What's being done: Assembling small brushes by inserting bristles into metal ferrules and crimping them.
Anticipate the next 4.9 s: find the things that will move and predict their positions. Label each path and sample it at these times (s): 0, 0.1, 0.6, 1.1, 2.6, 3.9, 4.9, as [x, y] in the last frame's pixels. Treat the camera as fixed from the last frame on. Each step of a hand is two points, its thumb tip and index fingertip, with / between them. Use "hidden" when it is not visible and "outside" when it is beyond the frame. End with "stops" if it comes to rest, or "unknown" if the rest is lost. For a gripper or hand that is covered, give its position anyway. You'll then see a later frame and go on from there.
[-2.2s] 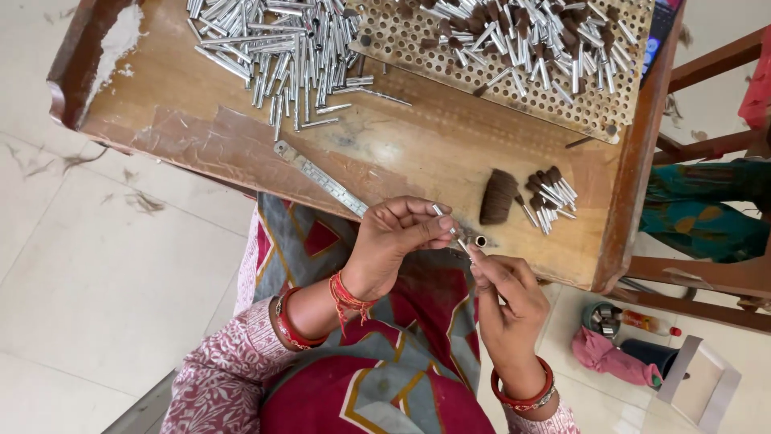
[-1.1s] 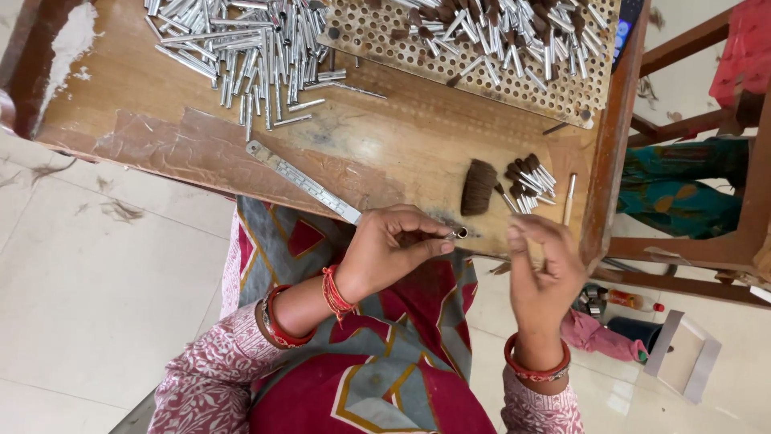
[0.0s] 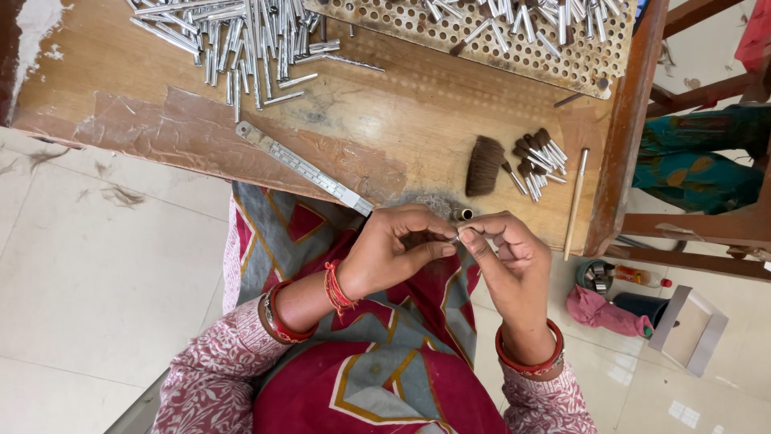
silver metal ferrule: [458, 236] [460, 237] [427, 230] [389, 215] hidden hidden hidden
small tuft of brown bristles: hidden hidden hidden hidden [496, 202] [493, 213] [468, 259]
left hand: [450, 251]/[454, 236] [447, 252]/[450, 233] [376, 248]/[387, 233] [336, 216]/[348, 185] [489, 193]/[507, 173] [504, 177]/[522, 124] [469, 251]/[468, 250]
right hand: [467, 238]/[468, 229] [459, 242]/[463, 226] [426, 239]/[432, 224] [395, 227]/[394, 211] [523, 227]/[506, 201] [496, 224]/[497, 211] [477, 259]/[493, 241]

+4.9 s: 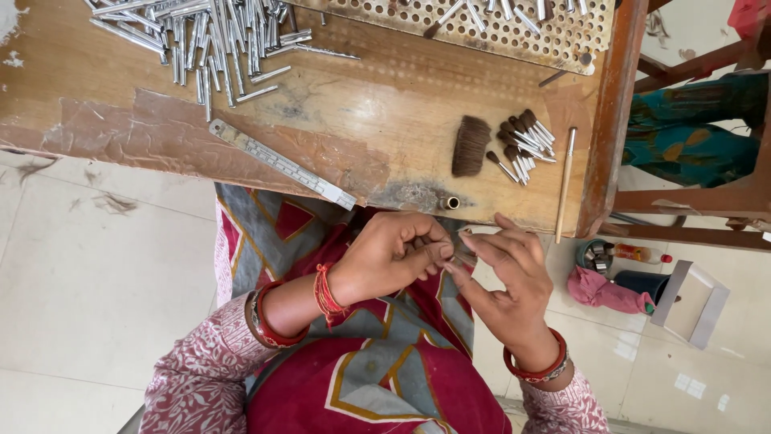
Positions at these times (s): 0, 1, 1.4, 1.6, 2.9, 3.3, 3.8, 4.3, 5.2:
small tuft of brown bristles: [443, 260] [454, 221] [456, 218] [441, 224] hidden hidden hidden hidden hidden
small brass cup mould: [452, 203] [459, 220] [458, 221] [458, 225] [453, 212] [467, 218] [458, 214] [455, 215] [451, 213]
left hand: [444, 252]/[443, 251] [443, 226]/[452, 209] [437, 229]/[452, 212] [439, 232]/[445, 202] [283, 111]/[283, 101] [288, 109]/[292, 90] [296, 117]/[293, 91] [450, 234]/[439, 206] [436, 224]/[436, 207]
right hand: [452, 260]/[464, 240] [472, 225]/[471, 218] [460, 231]/[465, 212] [458, 243]/[471, 212] [449, 220]/[454, 207] [452, 220]/[458, 203] [449, 221]/[457, 206] [456, 231]/[458, 206] [446, 228]/[452, 198]

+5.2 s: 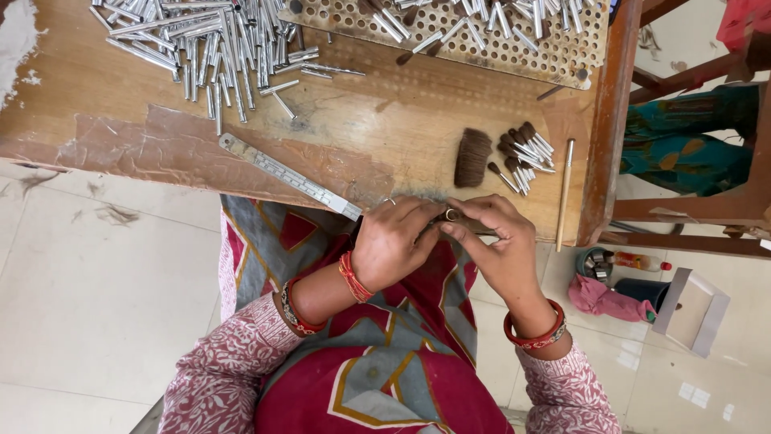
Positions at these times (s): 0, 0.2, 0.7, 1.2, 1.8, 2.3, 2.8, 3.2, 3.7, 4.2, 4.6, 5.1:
silver metal ferrule: [284, 105] [284, 105] [284, 105] [284, 105] [284, 105] [284, 105] [274, 103] [396, 212] [441, 262] [439, 266] [438, 251] [441, 250]
small tuft of brown bristles: hidden hidden [463, 233] [459, 262] [453, 265] [439, 264] [441, 253] [445, 251] [454, 262] [449, 268] [449, 255] [452, 255]
left hand: [437, 225]/[438, 209] [440, 227]/[439, 210] [447, 248]/[440, 231] [444, 259]/[455, 262] [434, 261]/[435, 261] [433, 267]/[431, 268] [273, 96]/[282, 92] [396, 218]/[403, 207] [429, 252]/[430, 248] [426, 255]/[430, 252] [429, 244]/[428, 238] [430, 242]/[432, 236]
right hand: [447, 229]/[452, 200] [450, 223]/[452, 204] [479, 235]/[477, 230] [468, 262]/[466, 253] [447, 278]/[453, 239] [447, 269]/[442, 254] [453, 256]/[449, 244] [459, 256]/[458, 245] [462, 267]/[466, 260] [454, 270]/[457, 261] [457, 261]/[456, 245] [459, 266]/[459, 243]

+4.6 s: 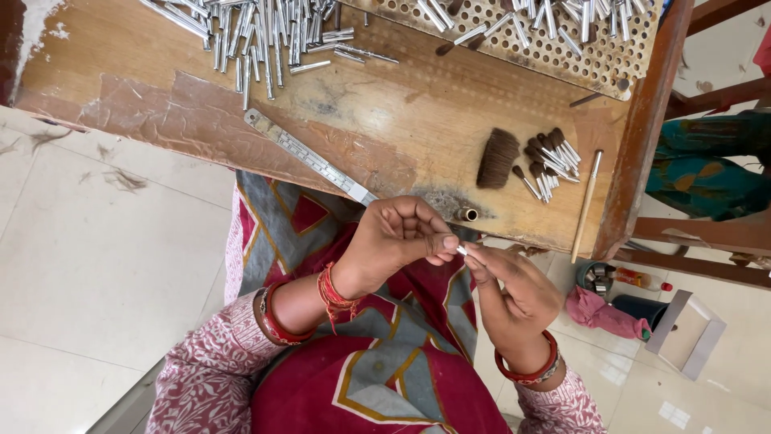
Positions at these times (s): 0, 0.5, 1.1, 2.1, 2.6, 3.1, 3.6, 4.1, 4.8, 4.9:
wooden stick with metal tip: [585, 205] [585, 205] [585, 205] [585, 205] [585, 205] [592, 189] [498, 229] [475, 245] [595, 187] [596, 190]
silver metal ferrule: [459, 248] [462, 248] [464, 249] [470, 245] [466, 246] [435, 204] [428, 177] [443, 195] [455, 197] [456, 214]
small tuft of brown bristles: [467, 253] [470, 253] [483, 259] [486, 249] [489, 252] hidden hidden hidden hidden hidden
left hand: [448, 240]/[446, 234] [448, 238]/[450, 233] [450, 244]/[450, 236] [450, 238]/[453, 232] [448, 238]/[451, 233] [440, 214]/[442, 201] [421, 180]/[422, 171] [432, 198]/[431, 186] [446, 210]/[452, 194] [450, 226]/[454, 209]
right hand: [474, 260]/[476, 244] [476, 266]/[479, 242] [470, 272]/[496, 227] [461, 274]/[490, 240] [465, 278]/[483, 238] [572, 203]/[599, 184] [499, 234]/[505, 211] [470, 247]/[471, 224] [591, 210]/[606, 182] [568, 204]/[582, 183]

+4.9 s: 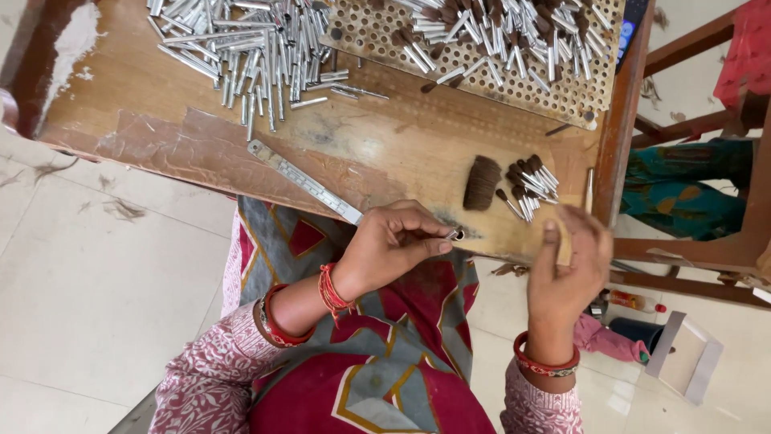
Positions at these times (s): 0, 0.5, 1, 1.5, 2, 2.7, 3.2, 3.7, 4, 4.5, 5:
silver metal ferrule: [451, 236] [454, 259] [455, 262] [451, 264] [399, 242] [387, 237] [398, 251] [397, 252] [405, 263] [407, 271] [400, 258]
left hand: [445, 246]/[448, 232] [450, 269]/[446, 259] [449, 273]/[452, 261] [427, 293]/[436, 281] [343, 238]/[354, 210] [342, 239]/[356, 211] [386, 259]/[392, 251] [393, 261]/[398, 250] [402, 273]/[403, 263] [405, 281]/[405, 273] [396, 269]/[400, 258]
right hand: [553, 226]/[564, 208] [460, 263]/[463, 253] [466, 260]/[469, 254] [451, 266]/[453, 263] [403, 251]/[403, 236] [392, 246]/[391, 232] [406, 268]/[415, 259] [423, 258]/[422, 246] [417, 258]/[412, 246] [415, 265]/[413, 261] [434, 253]/[431, 237]

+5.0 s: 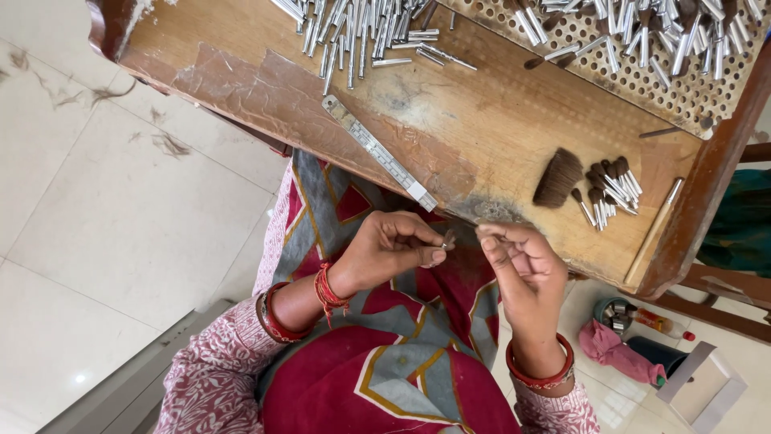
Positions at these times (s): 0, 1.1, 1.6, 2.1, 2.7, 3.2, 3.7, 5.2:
silver metal ferrule: [443, 246] [454, 256] [450, 252] [437, 226] [436, 220] [637, 214] hidden hidden
left hand: [438, 256]/[443, 246] [448, 265]/[452, 254] [442, 251]/[442, 244] [404, 193]/[405, 181] [407, 198]/[408, 185] [539, 190]/[544, 161] [545, 212]/[559, 198] [552, 204]/[604, 159]
right hand: [483, 247]/[483, 230] [470, 253]/[475, 246] [447, 263]/[460, 252] [443, 238]/[443, 224] [441, 235]/[442, 220] [630, 219]/[638, 207] [568, 257]/[559, 230] [541, 249]/[546, 238]

